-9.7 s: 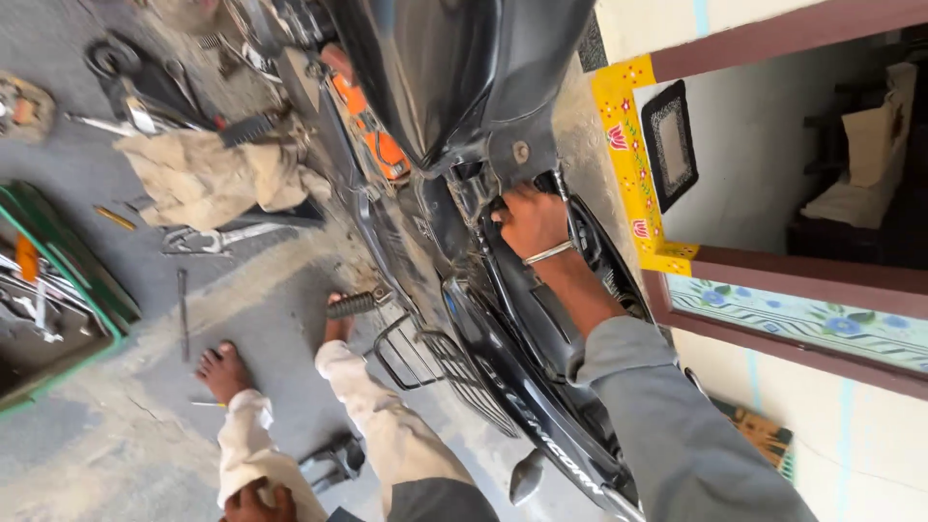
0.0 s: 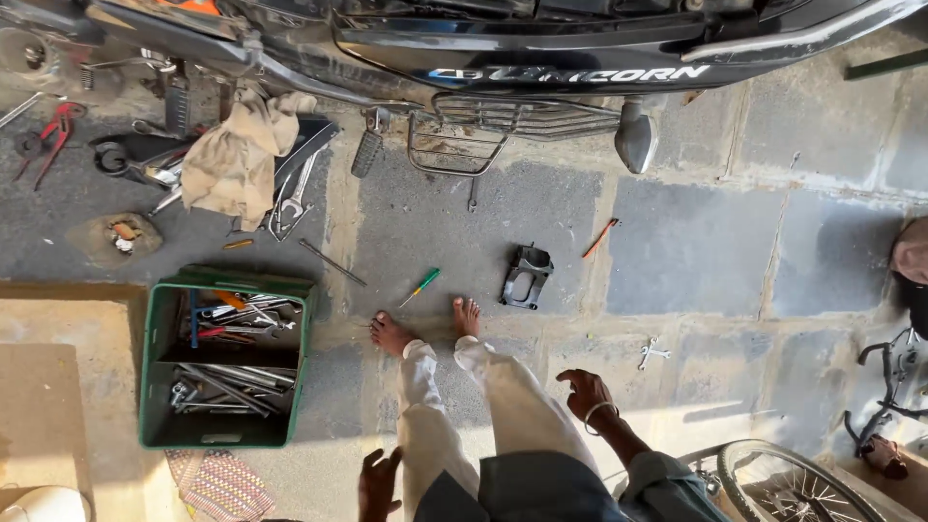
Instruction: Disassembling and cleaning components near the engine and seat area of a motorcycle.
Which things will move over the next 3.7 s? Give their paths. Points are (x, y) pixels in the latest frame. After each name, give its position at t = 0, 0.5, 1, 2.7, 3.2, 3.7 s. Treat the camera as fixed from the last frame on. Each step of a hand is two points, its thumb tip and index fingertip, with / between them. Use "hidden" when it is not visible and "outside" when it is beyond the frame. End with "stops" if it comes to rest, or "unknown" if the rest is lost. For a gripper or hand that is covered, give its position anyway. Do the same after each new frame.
black metal bracket with cutout: (526, 276) (517, 215) (495, 209) hidden hidden (220, 376)
beige cleaning rag: (236, 160) (236, 160) (236, 160) (257, 169) (243, 239) outside
right hand: (581, 393)/(561, 377) (515, 230)/(514, 221) (507, 227)/(510, 227) (302, 172)/(304, 140) (358, 191)/(356, 187) (475, 355)/(467, 329)

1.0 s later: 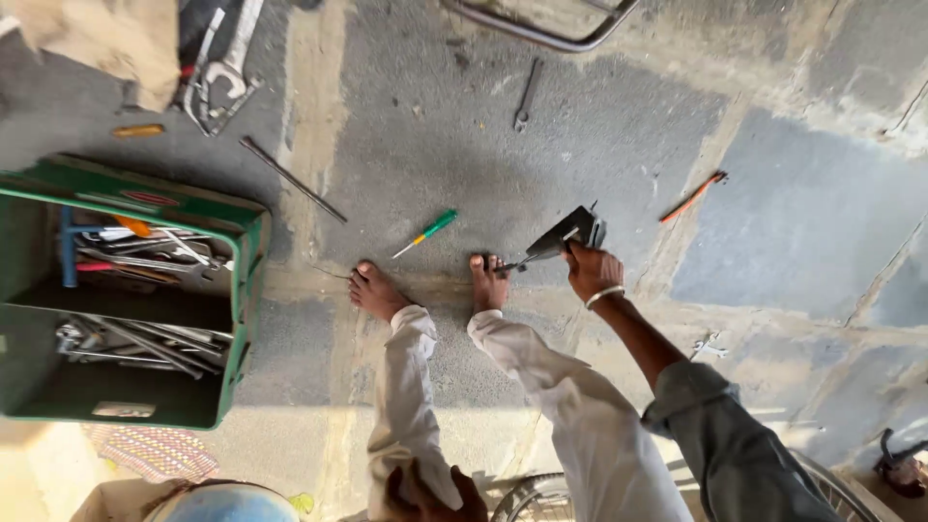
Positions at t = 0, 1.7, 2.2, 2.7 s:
black metal bracket with cutout: (563, 238) hidden hidden outside
beige cleaning rag: (102, 41) (181, 139) (70, 374) hidden
right hand: (569, 256)/(573, 254) (282, 119)/(288, 70) (356, 195)/(353, 185) outside

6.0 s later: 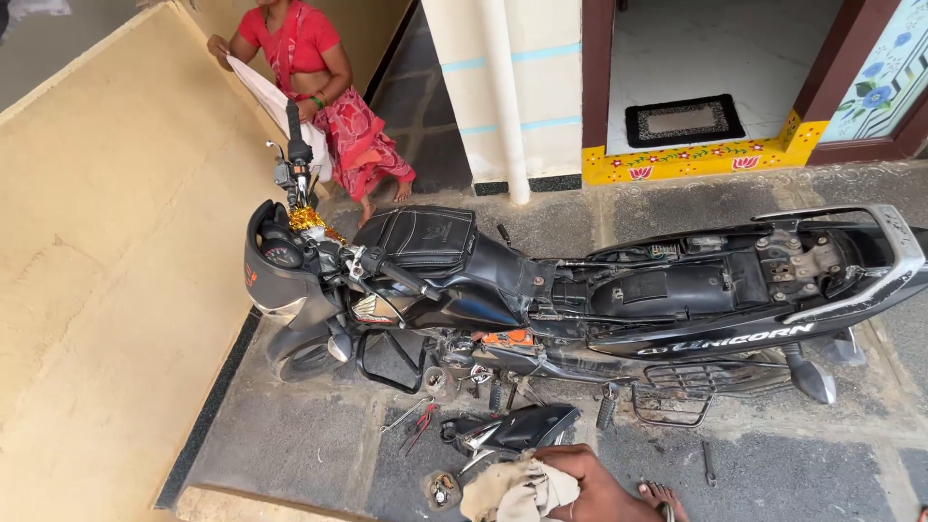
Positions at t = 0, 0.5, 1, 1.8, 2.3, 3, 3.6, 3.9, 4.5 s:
black metal bracket with cutout: hidden hidden hidden hidden (536, 466) (547, 363) (578, 352) (583, 323) (571, 305)
beige cleaning rag: (515, 492) (519, 497) (534, 470) (540, 495) (582, 441) (647, 338) (646, 369) (643, 327) (616, 307)
right hand: (537, 507)/(527, 468) (530, 519)/(522, 479) outside/(531, 477) outside/(561, 502) (600, 453)/(590, 420) (634, 325)/(630, 315) (629, 347)/(617, 336) (622, 322)/(629, 317) (606, 293)/(616, 292)

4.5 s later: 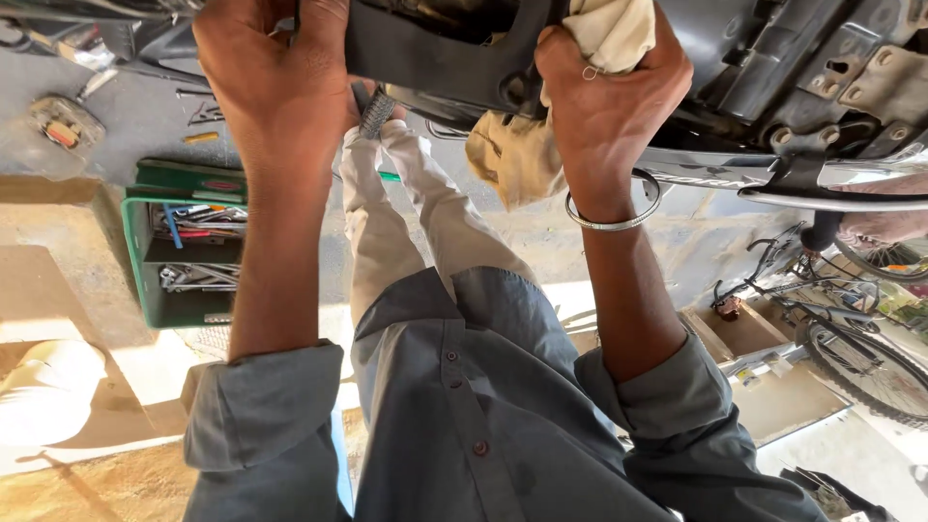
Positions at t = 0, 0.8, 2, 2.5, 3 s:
black metal bracket with cutout: (435, 41) (450, 22) (367, 75) (317, 100) (258, 178)
beige cleaning rag: (558, 101) (748, 110) (534, 147) (566, 152) (602, 157)
left hand: outside (433, 71)/(402, 59) (341, 132)/(329, 124) (306, 175)/(290, 160) (255, 246)/(232, 218)
right hand: (560, 30)/(588, 40) (772, 115)/(840, 97) (504, 210)/(487, 193) (558, 197)/(544, 180) (566, 187)/(562, 172)

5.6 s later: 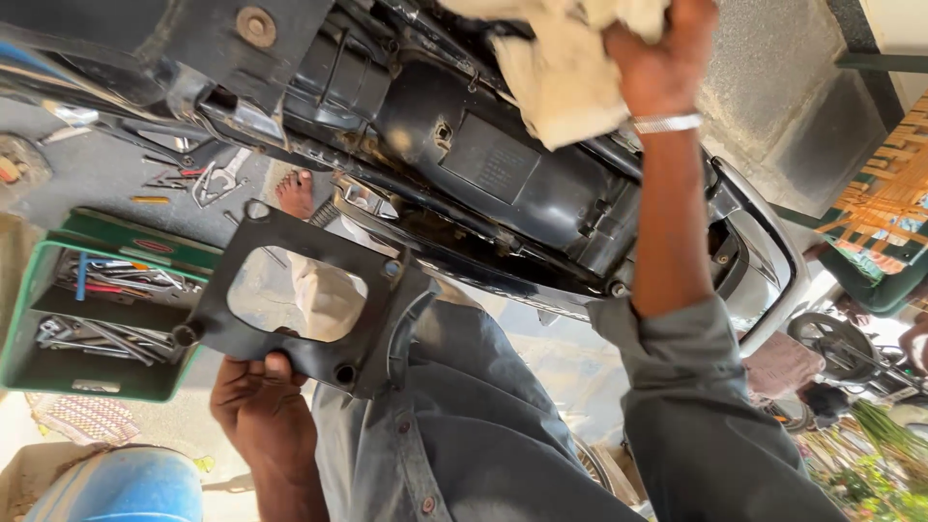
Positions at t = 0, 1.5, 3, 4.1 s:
black metal bracket with cutout: (302, 297) (391, 118) (400, 99) (416, 97)
left hand: (274, 348)/(260, 329) (368, 166)/(360, 157) (312, 118)/(285, 142) (314, 99)/(310, 53)

